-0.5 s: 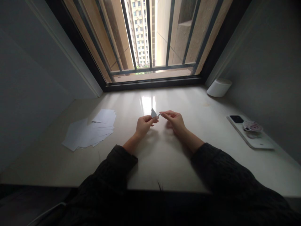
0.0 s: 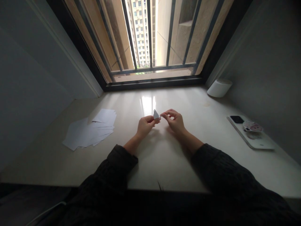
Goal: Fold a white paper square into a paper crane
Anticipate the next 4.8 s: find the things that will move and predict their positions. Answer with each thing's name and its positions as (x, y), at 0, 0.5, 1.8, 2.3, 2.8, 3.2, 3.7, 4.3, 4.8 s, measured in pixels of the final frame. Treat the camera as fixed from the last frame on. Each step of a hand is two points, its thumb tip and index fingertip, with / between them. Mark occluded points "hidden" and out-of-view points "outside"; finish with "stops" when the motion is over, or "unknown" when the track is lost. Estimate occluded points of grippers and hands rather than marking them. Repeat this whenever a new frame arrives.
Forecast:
left hand: (160, 119)/(159, 120) (160, 122)/(159, 121) (152, 113)/(153, 112) (155, 115)/(155, 115) (153, 114)/(154, 113) (152, 114)/(153, 113) (153, 114)/(153, 113) (155, 115)/(155, 112) (155, 115)/(156, 116)
right hand: (162, 114)/(161, 116) (159, 117)/(158, 118) (158, 119)/(158, 119) (157, 120)/(157, 120) (157, 119)/(158, 120) (158, 117)/(158, 120) (158, 117)/(159, 120) (159, 117)/(159, 119) (163, 113)/(161, 112)

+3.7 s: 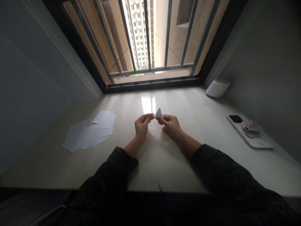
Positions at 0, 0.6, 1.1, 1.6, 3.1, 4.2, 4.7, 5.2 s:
left hand: (152, 115)/(152, 114) (155, 116)/(155, 113) (154, 116)/(155, 117) (153, 117)/(154, 119) (161, 120)/(155, 118) (155, 117)/(156, 122) (151, 115)/(154, 125) (149, 115)/(153, 125)
right hand: (157, 118)/(158, 121) (158, 118)/(158, 120) (162, 114)/(160, 113) (160, 116)/(159, 116) (160, 116)/(159, 115) (158, 117)/(157, 120) (160, 115)/(158, 119) (161, 115)/(160, 118)

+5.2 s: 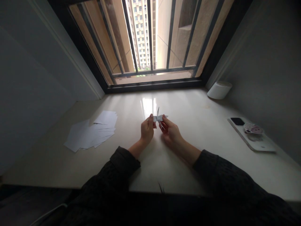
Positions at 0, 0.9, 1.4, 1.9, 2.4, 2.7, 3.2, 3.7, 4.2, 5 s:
small white paper crane: (159, 119) (161, 119) (161, 123) (160, 120) (163, 122) (163, 123) (163, 124) (163, 124) (162, 122) (155, 117)
left hand: (151, 116)/(155, 126) (155, 118)/(158, 116) (162, 124)/(160, 120) (160, 122)/(157, 118) (161, 124)/(162, 119) (161, 124)/(162, 119) (162, 123)/(163, 120) (162, 123)/(163, 120) (161, 123)/(162, 119) (154, 118)/(154, 113)
right hand: (163, 116)/(162, 119) (164, 113)/(163, 119) (162, 116)/(164, 123) (163, 120)/(160, 112) (161, 121)/(159, 116) (162, 120)/(160, 116) (164, 118)/(160, 119) (165, 119)/(165, 124) (163, 119)/(163, 121) (161, 118)/(158, 122)

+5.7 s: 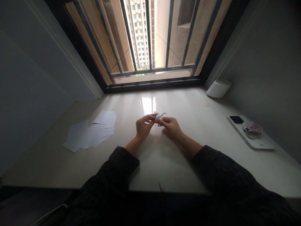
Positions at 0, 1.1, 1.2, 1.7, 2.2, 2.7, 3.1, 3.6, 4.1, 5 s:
small white paper crane: (158, 117) (157, 118) (157, 118) (154, 116) (157, 118) (183, 103) (187, 104) (188, 103) stops
left hand: (157, 119)/(156, 114) (154, 119)/(155, 113) (154, 119)/(155, 113) (154, 117)/(153, 112) (155, 119)/(155, 114) (158, 120)/(155, 112) (157, 121)/(158, 116) (158, 121)/(159, 117) (157, 120)/(159, 117) (109, 119)/(101, 116)
right hand: (156, 120)/(159, 126) (155, 125)/(154, 123) (155, 126)/(153, 123) (159, 121)/(157, 120) (164, 116)/(163, 113) (189, 103)/(188, 103) (193, 102)/(191, 103) (195, 101)/(193, 102) (199, 96)/(197, 94) (162, 126)/(158, 122)

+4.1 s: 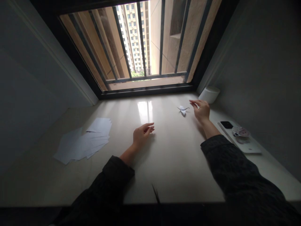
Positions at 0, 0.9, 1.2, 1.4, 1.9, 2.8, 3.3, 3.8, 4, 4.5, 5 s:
white paper square: (99, 126) (100, 127) (102, 119) (131, 114) (153, 120) (154, 122) (155, 120) (154, 122) (153, 125) stops
left hand: (153, 128)/(154, 124) (104, 127)/(95, 123) (107, 121)/(97, 116) (133, 119)/(124, 110) (151, 127)/(139, 112) (146, 124)/(146, 122) (147, 124)/(143, 119) (149, 124)/(147, 118) (150, 125)/(148, 118) (148, 123)/(146, 119) (150, 125)/(148, 120)
right hand: (192, 103)/(190, 101) (158, 134)/(153, 129) (157, 133)/(154, 129) (157, 130)/(156, 124) (163, 124)/(162, 126) (166, 124)/(167, 122) (165, 123)/(168, 126) (165, 123)/(169, 126) (163, 126)/(168, 127) (163, 126)/(166, 128) (160, 129)/(160, 121)

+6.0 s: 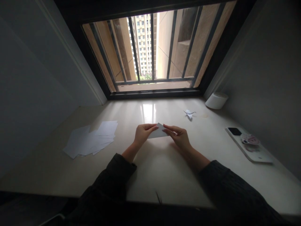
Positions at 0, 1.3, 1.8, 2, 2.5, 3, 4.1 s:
white paper square: (159, 131) (158, 126) (147, 119) (156, 124) (161, 122) stops
left hand: (158, 127)/(157, 125) (155, 124)/(155, 126) (142, 117)/(142, 120) (151, 122)/(151, 124) (158, 126)/(158, 125) (159, 127)/(159, 130) (157, 126)/(157, 130)
right hand: (165, 131)/(164, 126) (156, 127)/(157, 130) (160, 126)/(159, 126) (157, 129)/(157, 129) (159, 128)/(160, 132) (167, 122)/(167, 127) (175, 120)/(170, 124)

